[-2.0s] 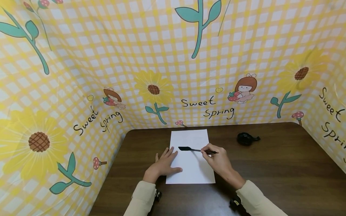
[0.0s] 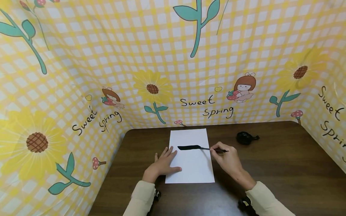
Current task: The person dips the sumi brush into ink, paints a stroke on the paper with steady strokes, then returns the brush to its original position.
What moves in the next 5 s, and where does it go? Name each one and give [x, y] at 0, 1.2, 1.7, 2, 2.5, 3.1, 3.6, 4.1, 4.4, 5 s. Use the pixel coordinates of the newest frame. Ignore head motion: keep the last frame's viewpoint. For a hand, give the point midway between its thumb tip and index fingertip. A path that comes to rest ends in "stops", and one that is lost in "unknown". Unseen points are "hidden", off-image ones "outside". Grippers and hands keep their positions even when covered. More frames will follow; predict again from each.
dark sumi brush: [212, 149] [217, 149] [218, 149] [219, 148] [220, 148] [221, 147] [223, 147] [227, 145] [232, 142] [236, 137]
right hand: [205, 149] [209, 149] [210, 149] [211, 148] [211, 147] [213, 147] [215, 147] [218, 144] [221, 141] [225, 137]

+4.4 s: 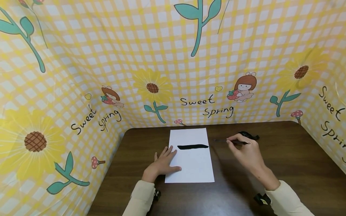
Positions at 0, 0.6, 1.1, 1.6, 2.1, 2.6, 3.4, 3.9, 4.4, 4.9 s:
dark sumi brush: [232, 142] [237, 137] [242, 136] [247, 133] [253, 131] [259, 131] [263, 133] [266, 135] [265, 139] [264, 142]
right hand: [221, 141] [226, 136] [228, 134] [235, 132] [241, 130] [247, 130] [252, 132] [255, 134] [254, 139] [257, 141]

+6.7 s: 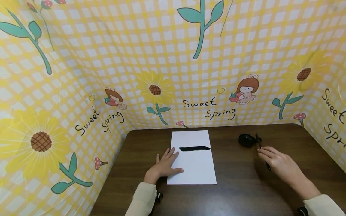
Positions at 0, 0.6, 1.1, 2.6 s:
dark sumi brush: [263, 152] [262, 154] [261, 156] [260, 162]
right hand: [254, 154] [254, 158] [253, 159] [248, 161]

